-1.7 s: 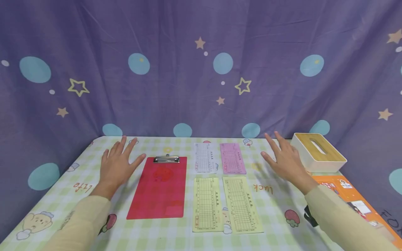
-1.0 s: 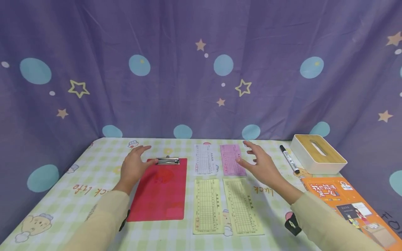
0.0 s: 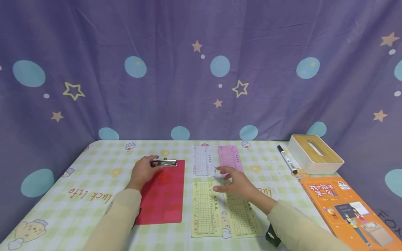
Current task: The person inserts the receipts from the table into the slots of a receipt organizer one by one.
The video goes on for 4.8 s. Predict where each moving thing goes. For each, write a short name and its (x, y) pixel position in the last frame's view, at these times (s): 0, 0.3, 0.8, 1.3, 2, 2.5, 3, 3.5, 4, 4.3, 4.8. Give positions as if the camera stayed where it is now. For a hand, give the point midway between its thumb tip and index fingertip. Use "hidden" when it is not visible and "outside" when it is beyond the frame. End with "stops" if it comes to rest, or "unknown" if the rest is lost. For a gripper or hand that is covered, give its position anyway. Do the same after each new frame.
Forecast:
red clipboard: (160, 191) (160, 191) (161, 196) (162, 200) (162, 203) (162, 204) (162, 204) (161, 200) (165, 203) stops
left hand: (156, 162) (156, 165) (157, 169) (159, 171) (160, 173) stops
right hand: (210, 178) (208, 184) (205, 189) (207, 193) stops

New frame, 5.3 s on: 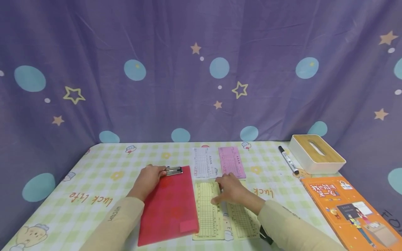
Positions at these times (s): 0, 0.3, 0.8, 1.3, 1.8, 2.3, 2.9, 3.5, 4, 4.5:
red clipboard: (168, 203) (171, 202) (171, 203) (166, 206) (166, 207) (166, 207) (163, 208) (160, 206) (164, 204) (164, 205)
yellow receipt: (209, 210) (209, 210) (209, 210) (209, 210) (209, 209) (224, 196) (196, 203) (182, 222) stops
right hand: (209, 195) (209, 195) (208, 194) (208, 194) (213, 196) (211, 177) (181, 190) (165, 201) (190, 201) (197, 208)

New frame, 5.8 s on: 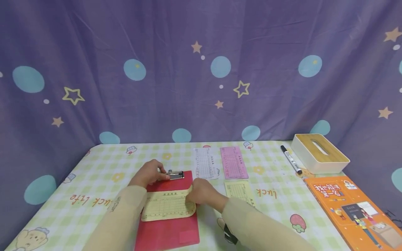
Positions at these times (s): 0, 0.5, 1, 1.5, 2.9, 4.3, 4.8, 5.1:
yellow receipt: (168, 205) (169, 201) (168, 194) (168, 189) (168, 188) stops
right hand: (185, 201) (181, 194) (179, 187) (178, 185) (177, 184) (190, 183) (221, 177) (239, 177)

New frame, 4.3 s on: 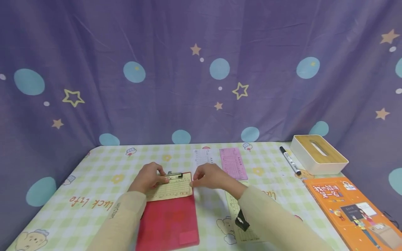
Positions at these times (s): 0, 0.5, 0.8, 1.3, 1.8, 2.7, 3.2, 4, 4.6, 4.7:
yellow receipt: (237, 211) (237, 211) (237, 211) (237, 211) (250, 215) (251, 216) (249, 221) (244, 215) (227, 206) (217, 205)
right hand: (189, 184) (220, 178) (238, 178) (244, 186) (242, 195) (242, 198) (244, 206) (240, 205) (224, 194) (213, 195)

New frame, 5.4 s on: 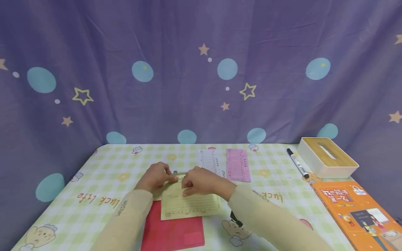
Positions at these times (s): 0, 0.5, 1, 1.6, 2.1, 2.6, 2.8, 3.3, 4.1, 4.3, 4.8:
yellow receipt: (190, 203) (181, 208) (181, 208) (180, 206) (179, 206) (175, 204) (173, 201) (173, 198) (172, 196) (172, 194) (172, 193)
right hand: (181, 196) (170, 199) (181, 186) (199, 193) (200, 199) (191, 191) (188, 190) (183, 190) (183, 187) (183, 186) (185, 184)

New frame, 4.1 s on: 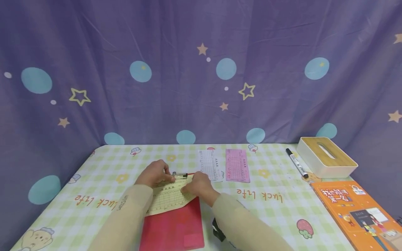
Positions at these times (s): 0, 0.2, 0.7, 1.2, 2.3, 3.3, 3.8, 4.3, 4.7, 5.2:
yellow receipt: (171, 197) (171, 195) (171, 194) (171, 192) (172, 189) (175, 188) stops
right hand: (182, 188) (182, 187) (184, 185) (186, 185) (184, 183) (190, 185) (206, 173) (215, 166) (211, 173) (210, 172)

